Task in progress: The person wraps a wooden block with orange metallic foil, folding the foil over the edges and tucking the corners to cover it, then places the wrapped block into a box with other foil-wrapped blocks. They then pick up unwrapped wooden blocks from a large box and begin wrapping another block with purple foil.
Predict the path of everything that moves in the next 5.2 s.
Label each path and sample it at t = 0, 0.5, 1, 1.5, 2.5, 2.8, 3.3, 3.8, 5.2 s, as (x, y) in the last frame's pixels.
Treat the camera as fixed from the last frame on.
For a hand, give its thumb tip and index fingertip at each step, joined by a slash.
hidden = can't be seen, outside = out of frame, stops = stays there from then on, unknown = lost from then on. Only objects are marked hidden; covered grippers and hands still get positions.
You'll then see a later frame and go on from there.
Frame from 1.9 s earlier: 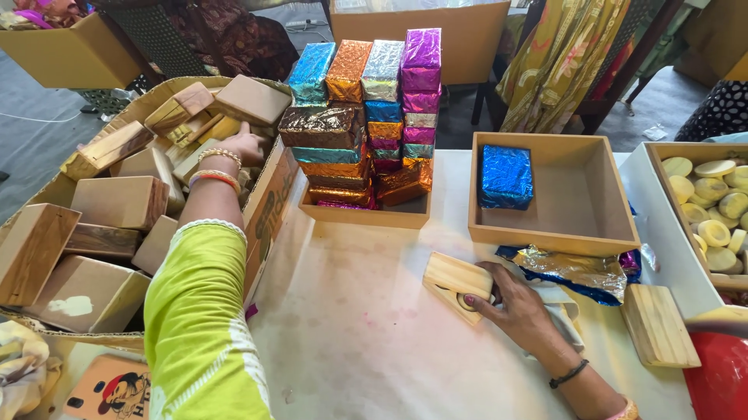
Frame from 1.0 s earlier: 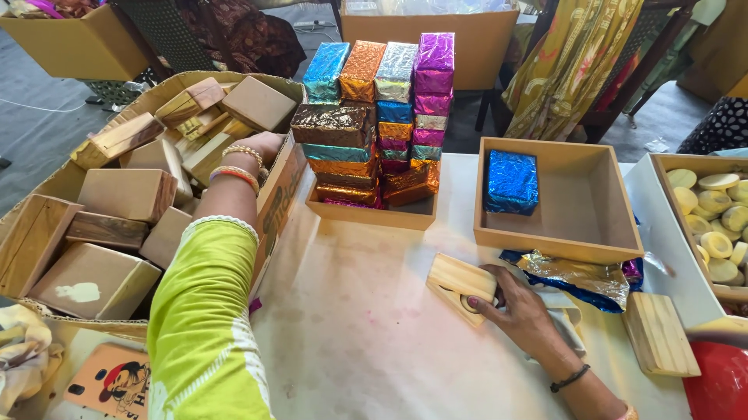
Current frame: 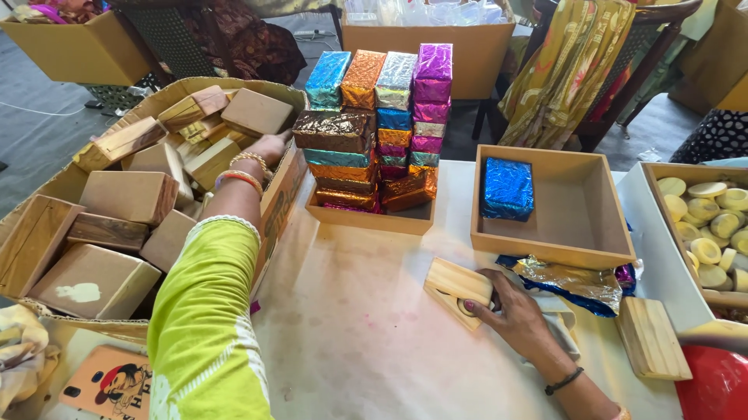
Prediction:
plain light wooden block: (459, 281) (462, 280) (467, 281) (466, 276) (481, 275) (469, 261) (464, 241) hidden (496, 292)
wooden base with two round holes: (456, 307) (458, 305) (462, 305) (461, 298) (478, 300) (477, 292) (481, 286) (482, 290) (483, 297)
small white cloth: (559, 322) (559, 322) (559, 322) (559, 322) (559, 322) (559, 322) (559, 322) (558, 328) (537, 292)
left hand: (289, 134)/(291, 131) (272, 155)/(261, 155) (166, 199)/(136, 183) outside (462, 295)/(476, 251) (461, 276)/(453, 245) (464, 261)/(447, 235) (466, 296)/(466, 261) (482, 311)/(504, 251)
right hand: (463, 306)/(480, 277) (466, 304)/(480, 275) (470, 300)/(483, 271) (472, 296)/(486, 267) (480, 295)/(491, 262) (491, 295)/(494, 262) (477, 306)/(490, 286) (531, 329)/(532, 293) (523, 265)/(530, 261)

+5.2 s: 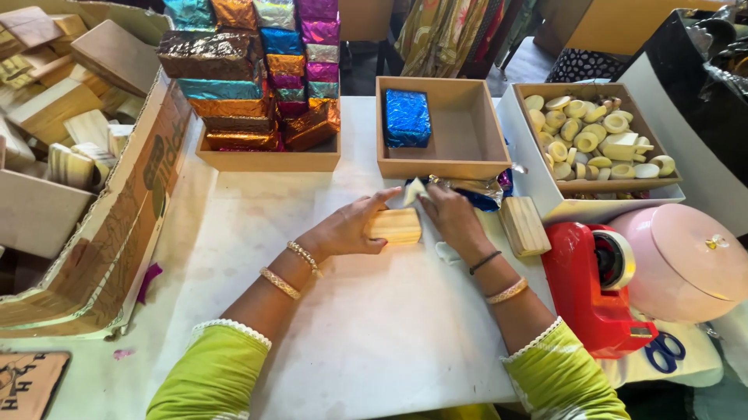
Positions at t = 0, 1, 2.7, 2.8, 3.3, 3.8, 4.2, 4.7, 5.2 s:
plain light wooden block: (395, 224) (361, 213) (360, 200) (346, 232) (351, 221) stops
purple foil sheet: hidden hidden hidden hidden outside outside outside outside (165, 313)
left hand: (385, 247)/(400, 186) (351, 237)/(348, 199) outside outside outside outside outside outside outside
right hand: (419, 199)/(425, 195) (421, 198)/(420, 193) (385, 200)/(385, 199) (330, 230)/(329, 227) outside outside outside (3, 375)/(2, 371) (202, 283)/(194, 269)

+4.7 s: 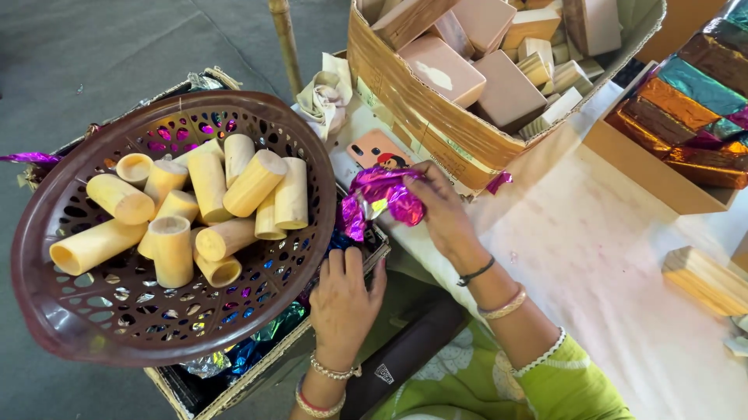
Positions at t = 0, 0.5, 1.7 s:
purple foil sheet: (381, 196) (511, 226) (713, 274)
left hand: (381, 260)/(356, 265) (377, 267)/(357, 255) (657, 233)/(657, 233)
right hand: (407, 182)/(405, 179) (553, 229)/(550, 214) outside

